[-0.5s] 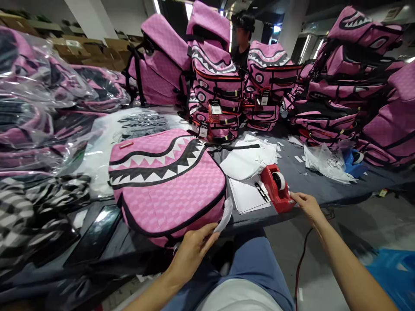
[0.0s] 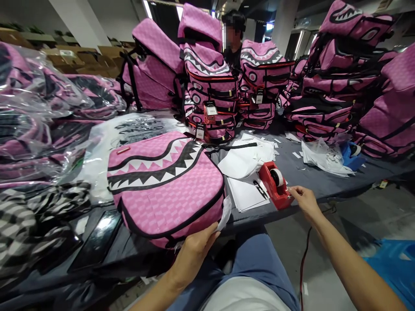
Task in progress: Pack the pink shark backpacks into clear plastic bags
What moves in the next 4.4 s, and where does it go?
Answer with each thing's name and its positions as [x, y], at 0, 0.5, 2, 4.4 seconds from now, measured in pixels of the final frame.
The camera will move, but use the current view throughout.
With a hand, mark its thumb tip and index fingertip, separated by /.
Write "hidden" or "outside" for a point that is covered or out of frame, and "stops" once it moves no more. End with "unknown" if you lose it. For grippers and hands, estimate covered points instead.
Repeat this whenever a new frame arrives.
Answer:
pink shark backpack: [169, 187] [172, 187] [174, 188] [156, 189]
white paper handle wrap: [224, 214] [223, 222] [225, 219] [112, 261]
right hand: [289, 187]/[290, 193] [253, 219]/[254, 229] [224, 235]/[222, 234] [166, 219]/[149, 219]

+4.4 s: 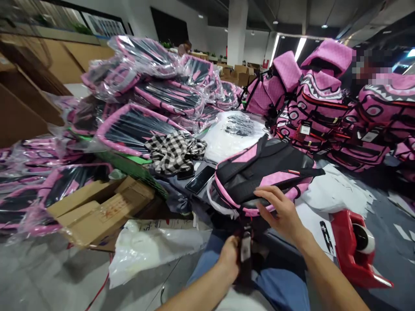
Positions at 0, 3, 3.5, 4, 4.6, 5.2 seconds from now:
pink shark backpack: [265, 175] [268, 177] [264, 178] [256, 182] [261, 179] [263, 177]
white tissue paper sheet: hidden hidden hidden [313, 227] [310, 226] [304, 268]

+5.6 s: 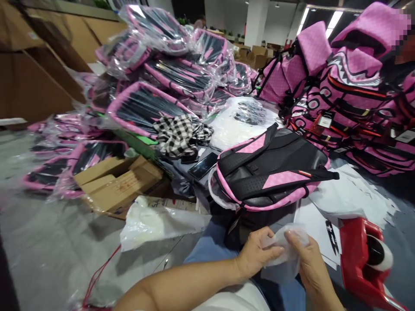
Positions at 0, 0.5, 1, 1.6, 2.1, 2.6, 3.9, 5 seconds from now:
white tissue paper sheet: [284, 252] [263, 240] [239, 221] [238, 225] [238, 220] [229, 227] [237, 218] hidden
left hand: [283, 250]/[271, 247] [244, 223]/[244, 223] [251, 240]/[250, 244] [238, 217]/[237, 214] [246, 210]/[245, 209] [239, 210]/[241, 214] [240, 212]/[240, 219] [242, 211]/[247, 215]
right hand: [288, 234]/[283, 235] [272, 231]/[265, 227] [250, 212]/[248, 221] [246, 216]/[246, 212] [249, 213]/[253, 213] [234, 211]/[235, 215] [244, 209]/[246, 209] unknown

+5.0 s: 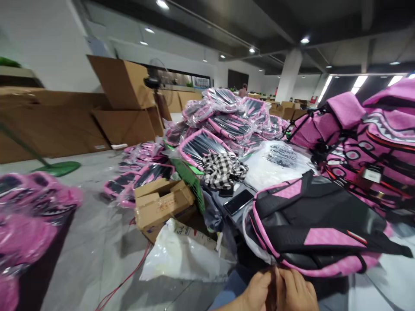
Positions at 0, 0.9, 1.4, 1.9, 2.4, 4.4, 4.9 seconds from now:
pink shark backpack: [318, 226] [289, 220] [292, 222] [308, 225] [308, 225] [314, 251] [315, 235]
white tissue paper sheet: hidden [288, 310] outside outside [288, 296] hidden hidden
left hand: [280, 267]/[285, 275] [282, 285]/[278, 277] [284, 287]/[278, 279] [294, 291]/[288, 288] [288, 286]/[287, 285] [303, 181]/[296, 177] [278, 173]/[276, 178]

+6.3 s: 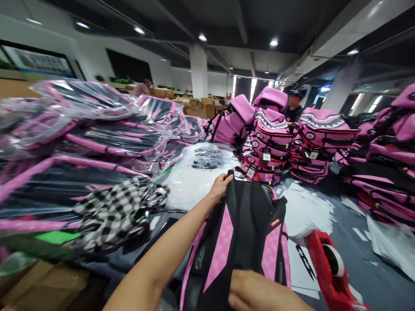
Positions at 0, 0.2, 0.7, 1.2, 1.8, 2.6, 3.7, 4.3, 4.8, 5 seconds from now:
pink shark backpack: [240, 242] [242, 240] [241, 232] [237, 243] [239, 254] [239, 233] [242, 251] [240, 240] [241, 234] [236, 234]
left hand: [234, 176]/[231, 183] [232, 186]/[232, 182] [272, 208]/[277, 205] unknown
right hand: [223, 302]/[221, 305] [281, 215]/[280, 217] [267, 199]/[270, 198] [286, 215]/[291, 216] [250, 185]/[256, 181] [251, 196]/[252, 187] [249, 197]/[250, 192] [261, 196]/[257, 189] [242, 192]/[239, 188] [220, 194]/[218, 187]

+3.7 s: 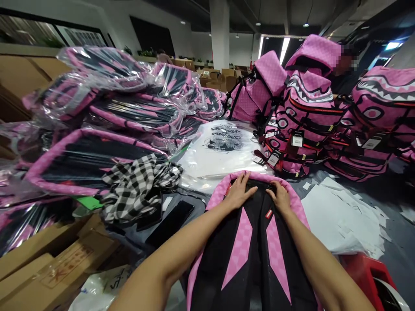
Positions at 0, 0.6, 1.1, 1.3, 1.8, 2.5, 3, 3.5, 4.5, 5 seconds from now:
pink shark backpack: [255, 246] [254, 234] [256, 228] [250, 228] [252, 230] [251, 252] [255, 252] [253, 253] [252, 215] [250, 207]
left hand: [259, 190]/[254, 175] [272, 210]/[268, 190] [275, 208]/[267, 187] [273, 209]/[265, 187] [272, 207]/[273, 191] [265, 236]/[265, 234] [259, 265]/[258, 267] [263, 255]/[260, 250] [268, 232]/[267, 204] unknown
right hand: [269, 188]/[270, 182] [284, 189]/[279, 179] [262, 181]/[258, 176] [236, 180]/[233, 173] [235, 179]/[231, 174] [256, 211]/[254, 208] [237, 272]/[235, 270] outside [263, 175]/[261, 172] [220, 159]/[223, 160]

